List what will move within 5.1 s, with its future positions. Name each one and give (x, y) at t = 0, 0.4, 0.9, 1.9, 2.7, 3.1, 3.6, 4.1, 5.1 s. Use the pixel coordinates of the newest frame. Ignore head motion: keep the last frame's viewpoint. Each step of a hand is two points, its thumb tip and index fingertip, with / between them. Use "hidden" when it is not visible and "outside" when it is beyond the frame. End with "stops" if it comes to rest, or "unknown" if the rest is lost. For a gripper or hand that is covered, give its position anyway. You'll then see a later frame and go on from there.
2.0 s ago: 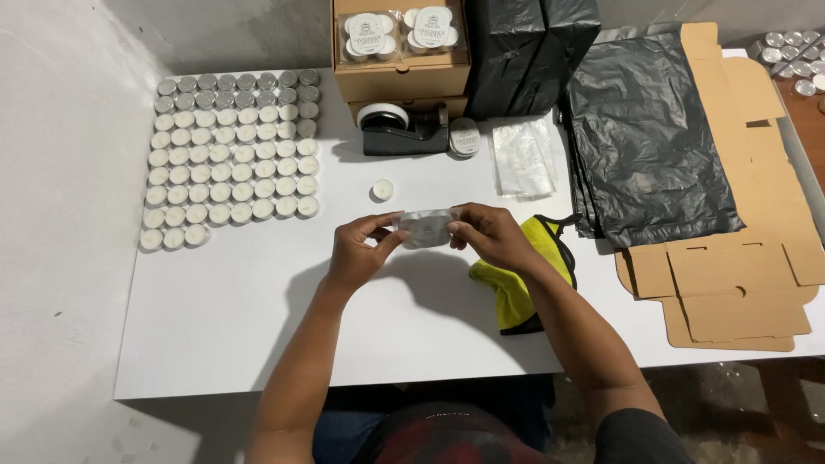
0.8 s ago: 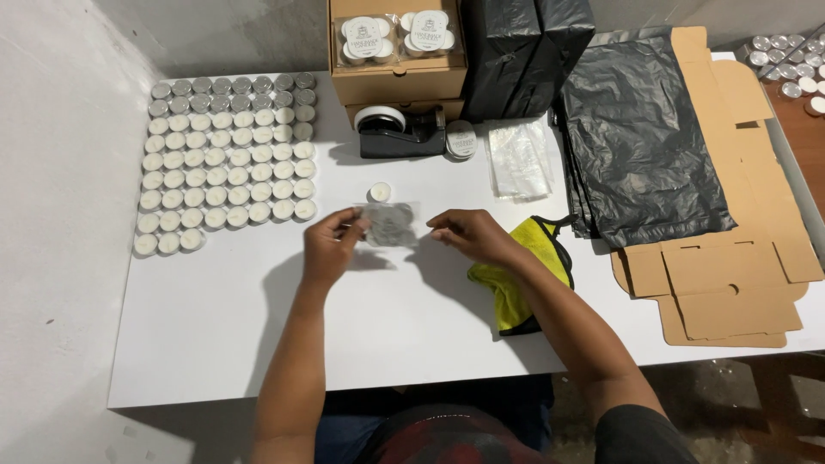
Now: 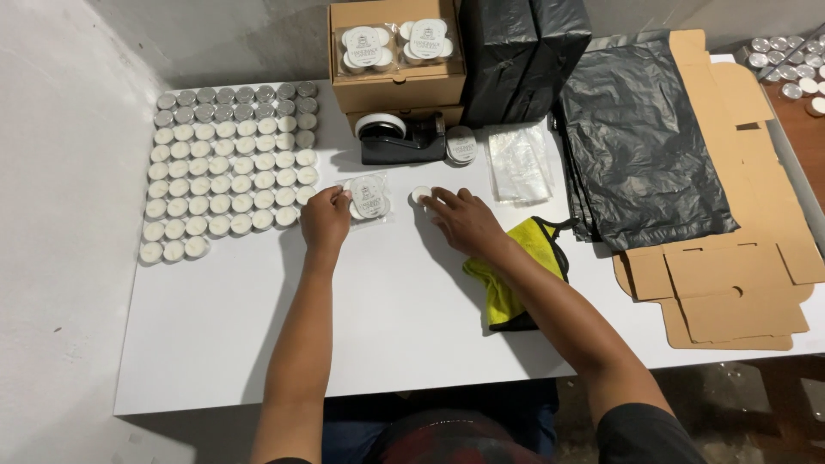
white tealight candle in metal cup: (420, 196) (420, 196) (464, 190) stops
white tealight candle in metal cup: (196, 246) (196, 246) (196, 246) (196, 246) (200, 247) (211, 253) (290, 255) (425, 247) (423, 248)
yellow cloth with black trim: (518, 278) (518, 278) (518, 278) (518, 278) (518, 278) (523, 279) (486, 272) (467, 274) (470, 270)
left hand: (347, 194)/(341, 191) (348, 192)/(338, 187) (367, 214)/(357, 203) (316, 227)/(312, 221) (215, 264)/(198, 252) (223, 253)/(209, 254) (300, 258)/(287, 246) (425, 255)/(423, 236) (424, 258)/(423, 238)
right hand: (436, 219)/(422, 199) (437, 220)/(424, 198) (456, 231)/(444, 214) (476, 260)/(476, 252) (466, 218)/(463, 189) (495, 281)/(489, 262) (457, 265)/(449, 252) (440, 255)/(436, 239) (438, 269)/(432, 257)

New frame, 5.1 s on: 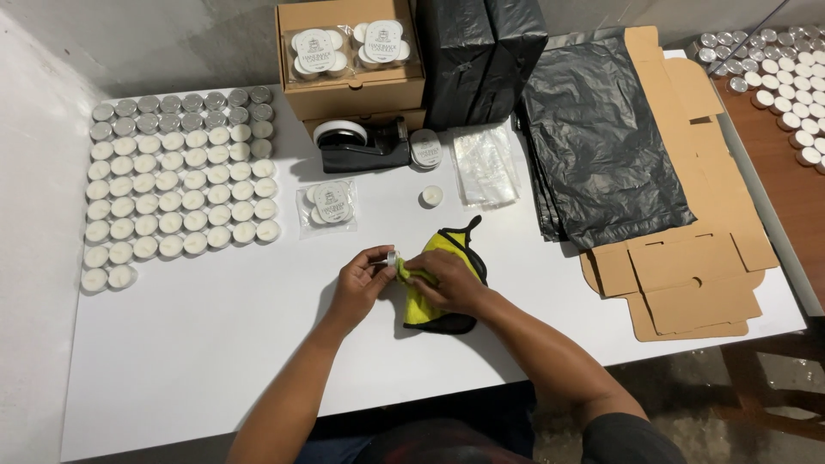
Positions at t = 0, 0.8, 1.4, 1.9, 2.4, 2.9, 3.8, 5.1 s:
white tealight candle in metal cup: (392, 259) (398, 267) (400, 272) (397, 264) (404, 279) stops
left hand: (394, 269)/(392, 248) (402, 281)/(397, 257) (402, 282)/(398, 259) (399, 275)/(396, 253) (410, 289)/(405, 266) (400, 281)/(403, 258) (410, 290)/(408, 263) (407, 292)/(406, 263)
right hand: (410, 280)/(402, 268) (414, 265)/(406, 253) (414, 269)/(408, 259) (413, 271)/(403, 261) (422, 268)/(410, 264) (418, 279)/(407, 275) (418, 276)/(407, 272) (416, 283)/(406, 277)

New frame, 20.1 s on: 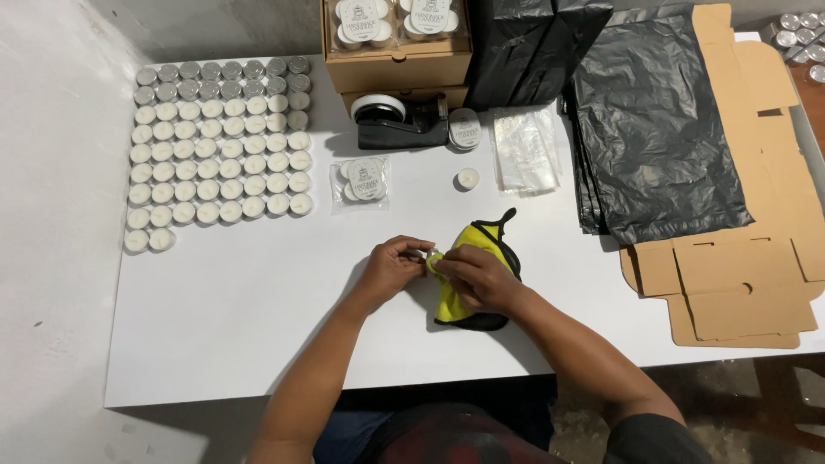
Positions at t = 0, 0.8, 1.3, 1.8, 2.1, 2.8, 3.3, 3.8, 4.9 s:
right hand: (447, 270)/(434, 267) (446, 266)/(443, 266) (446, 254)/(438, 252) (448, 258)/(434, 257) (448, 255)/(435, 254) (447, 259)/(436, 257) (448, 252)/(437, 248) (444, 259)/(433, 256) (446, 254)/(435, 249)

